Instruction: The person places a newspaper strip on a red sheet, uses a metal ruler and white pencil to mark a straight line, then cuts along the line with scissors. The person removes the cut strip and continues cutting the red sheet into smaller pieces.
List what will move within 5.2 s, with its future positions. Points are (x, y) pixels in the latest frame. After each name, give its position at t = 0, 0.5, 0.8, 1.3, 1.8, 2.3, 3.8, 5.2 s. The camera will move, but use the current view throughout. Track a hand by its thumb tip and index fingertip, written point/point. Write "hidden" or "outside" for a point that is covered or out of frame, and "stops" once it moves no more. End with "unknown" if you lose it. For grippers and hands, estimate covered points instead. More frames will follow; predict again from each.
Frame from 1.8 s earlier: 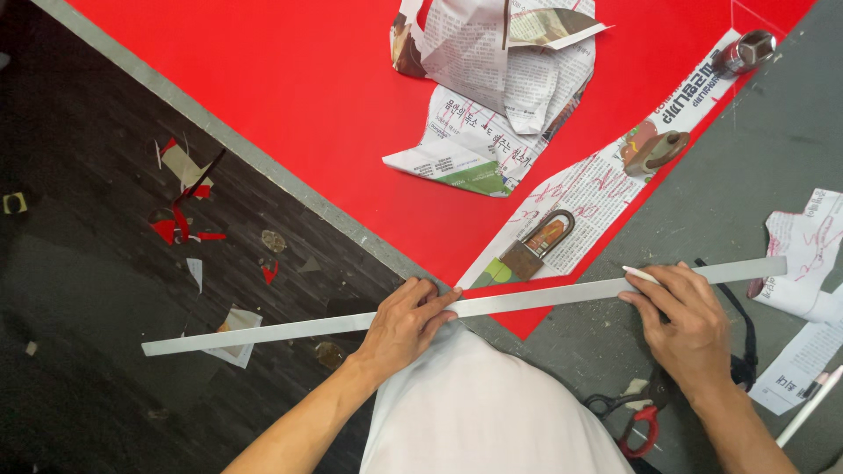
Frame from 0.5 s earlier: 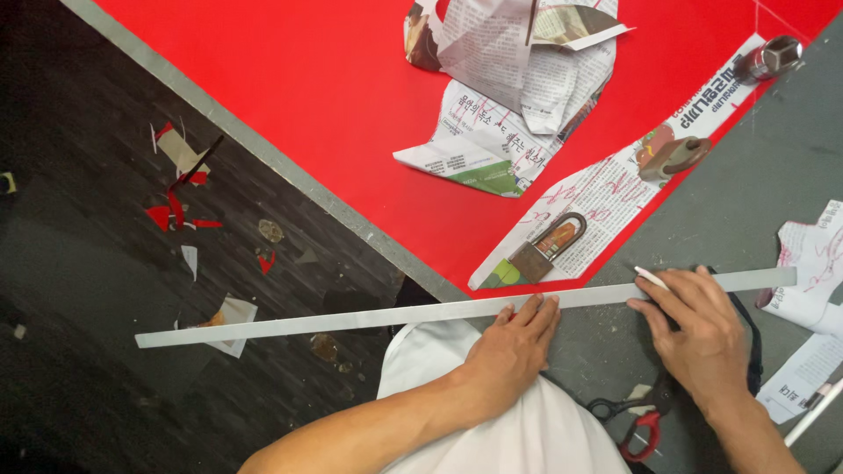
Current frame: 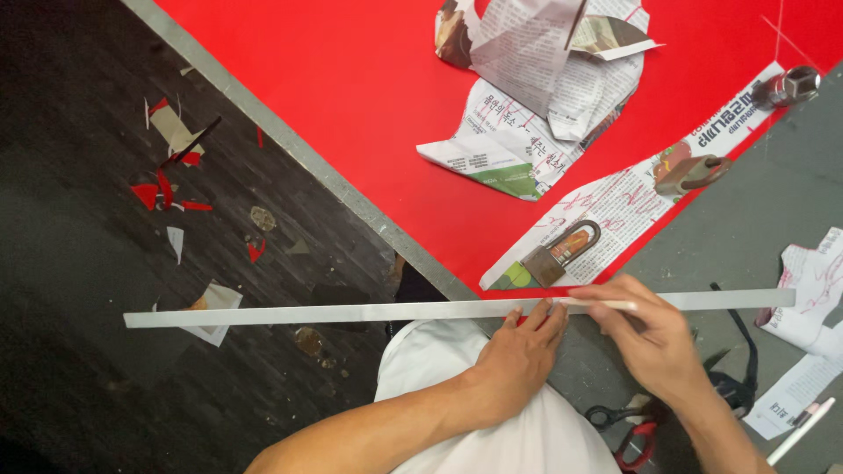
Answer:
long metal ruler: (461, 309) (462, 305) (464, 306) (457, 310) (462, 307) (467, 307) (459, 321) (807, 258)
white marking pencil: (603, 304) (539, 286) (533, 286) (640, 287) (614, 294) (563, 294) (636, 287) (660, 386)
left hand: (534, 363)/(559, 316) (532, 367)/(547, 333) (530, 366)/(545, 330) (535, 361)/(556, 316) (538, 359)/(552, 322) (539, 361)/(552, 325) (515, 341)/(524, 305) (486, 295)/(507, 289)
right hand: (593, 309)/(578, 293) (537, 291)/(532, 287) (529, 292)/(529, 283) (635, 294)/(628, 285) (608, 299)/(605, 291) (584, 296)/(577, 287) (627, 325)/(630, 307) (628, 362)/(674, 373)

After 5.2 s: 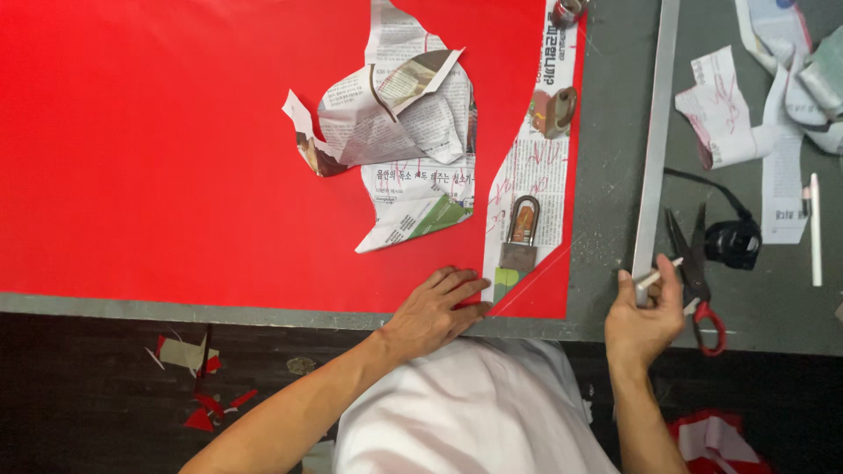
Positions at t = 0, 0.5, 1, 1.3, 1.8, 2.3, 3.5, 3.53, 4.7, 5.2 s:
long metal ruler: (659, 112) (646, 131) (629, 158) (629, 158) (637, 164) (597, 175) (482, 166) (482, 166) (497, 158) (498, 158)
white marking pencil: (657, 274) (653, 277) (532, 252) (553, 241) (634, 376) (586, 402) (494, 413) stops
long-shackle padlock: (520, 240) (520, 240) (515, 238) (541, 239) (548, 235) stops
left hand: (476, 321)/(486, 305) (472, 319)/(479, 306) (464, 319)/(480, 304) (461, 324)/(479, 309) (458, 332)/(478, 319) (440, 328)/(473, 321) (453, 309)/(482, 296) (458, 301)/(485, 283) (491, 273)/(496, 196) (492, 272)/(495, 195)
right hand: (622, 275)/(658, 256) (618, 283)/(647, 262) (512, 277)/(523, 241) (526, 267)/(538, 233) (603, 369)/(619, 366) (570, 392)/(569, 396) (476, 404)/(478, 408) (476, 404)/(478, 407) (467, 402)/(471, 400) (472, 406)/(481, 400)

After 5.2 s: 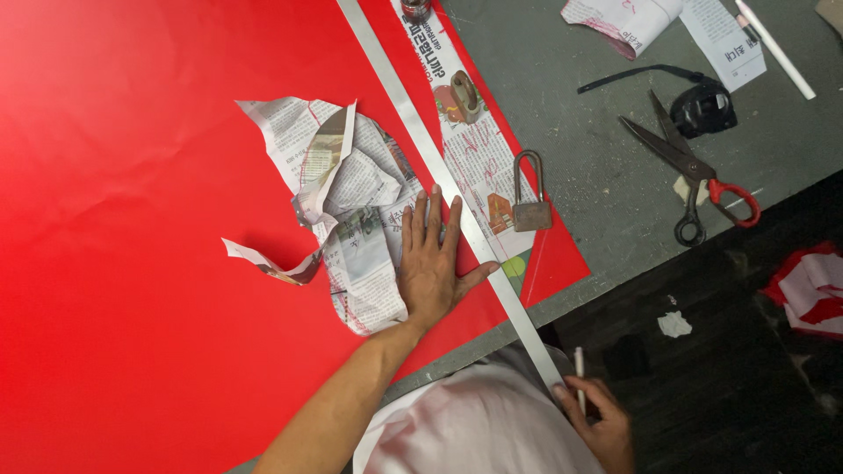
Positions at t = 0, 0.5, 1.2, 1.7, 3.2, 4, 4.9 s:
long metal ruler: (435, 165) (434, 167) (431, 164) (432, 162) (420, 150) (423, 145) (409, 151)
white marking pencil: (581, 381) (585, 315) (559, 311) (553, 308) (462, 143) (572, 258) (563, 362)
right hand: (560, 390)/(565, 379) (559, 325)/(565, 301) (543, 308)/(537, 289) (539, 305)/(534, 290) (445, 142)/(441, 131) (558, 267)/(547, 244) (543, 366)/(540, 369)

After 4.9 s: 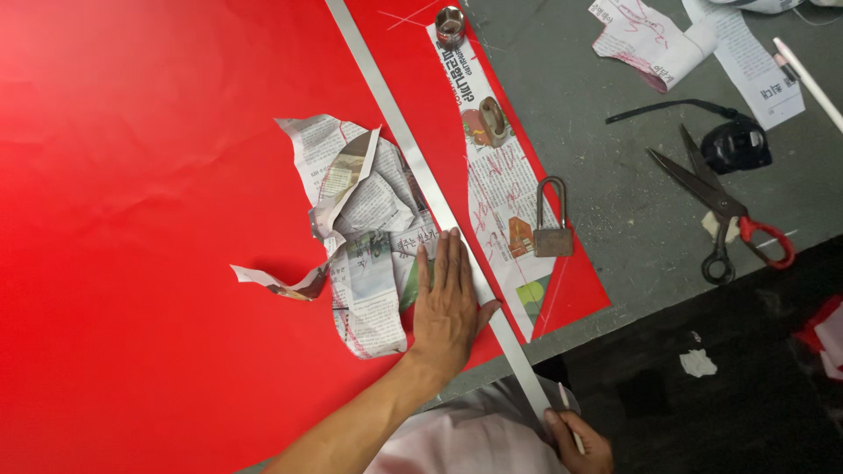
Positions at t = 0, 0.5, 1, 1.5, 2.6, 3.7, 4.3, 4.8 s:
white marking pencil: (570, 416) (583, 411) (580, 411) (584, 412) (599, 412) (614, 274) (624, 290) (584, 385)
left hand: (499, 303)/(459, 244) (511, 305)/(477, 245) (502, 298)/(480, 242) (488, 259)/(456, 221) (509, 234)/(516, 226) (530, 277)/(543, 249) (531, 273)/(542, 244) (521, 266)/(536, 241)
right hand: (549, 418)/(546, 421) (558, 409)/(556, 410) (559, 408)/(555, 414) (561, 408)/(556, 413) (567, 412)/(570, 398) (564, 273)/(581, 264) (571, 289)/(583, 280) (540, 385)/(553, 372)

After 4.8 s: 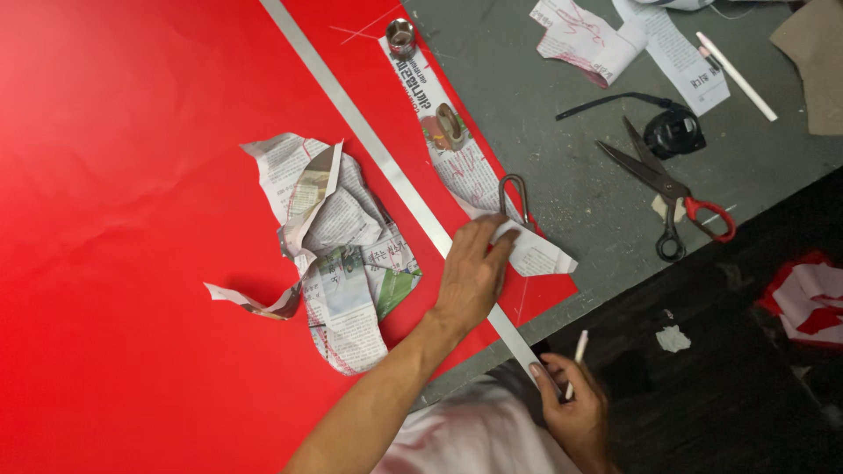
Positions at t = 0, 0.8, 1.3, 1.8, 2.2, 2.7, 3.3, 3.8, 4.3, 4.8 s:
long metal ruler: (399, 182) (419, 179) stops

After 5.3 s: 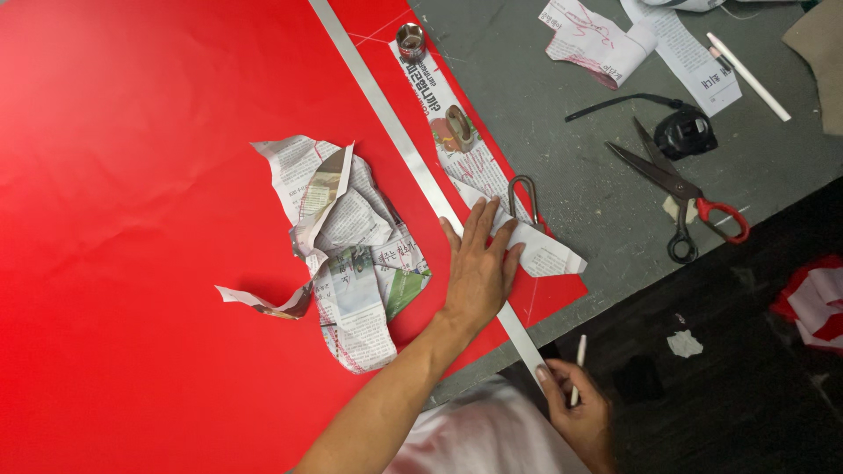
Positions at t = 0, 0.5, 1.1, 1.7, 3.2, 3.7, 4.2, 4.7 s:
long metal ruler: (428, 183) (427, 180) (422, 180) (433, 189) (430, 199) (430, 202) (427, 197) (431, 193)
white marking pencil: (578, 369) (584, 337) (509, 275) (482, 246) (526, 345) (517, 318) (528, 315) (537, 325)
left hand: (518, 248)/(513, 223) (518, 249)/(513, 223) (465, 256)/(486, 214) (468, 250)/(435, 195) (472, 257)/(452, 201) (490, 251)/(453, 207) (480, 241)/(440, 208) (479, 276)/(441, 214)
right hand: (540, 372)/(547, 360) (572, 348)/(585, 322) (523, 298)/(509, 266) (504, 267)/(487, 235) (542, 366)/(533, 340) (534, 341)/(523, 312) (548, 344)/(535, 313) (524, 372)/(531, 335)

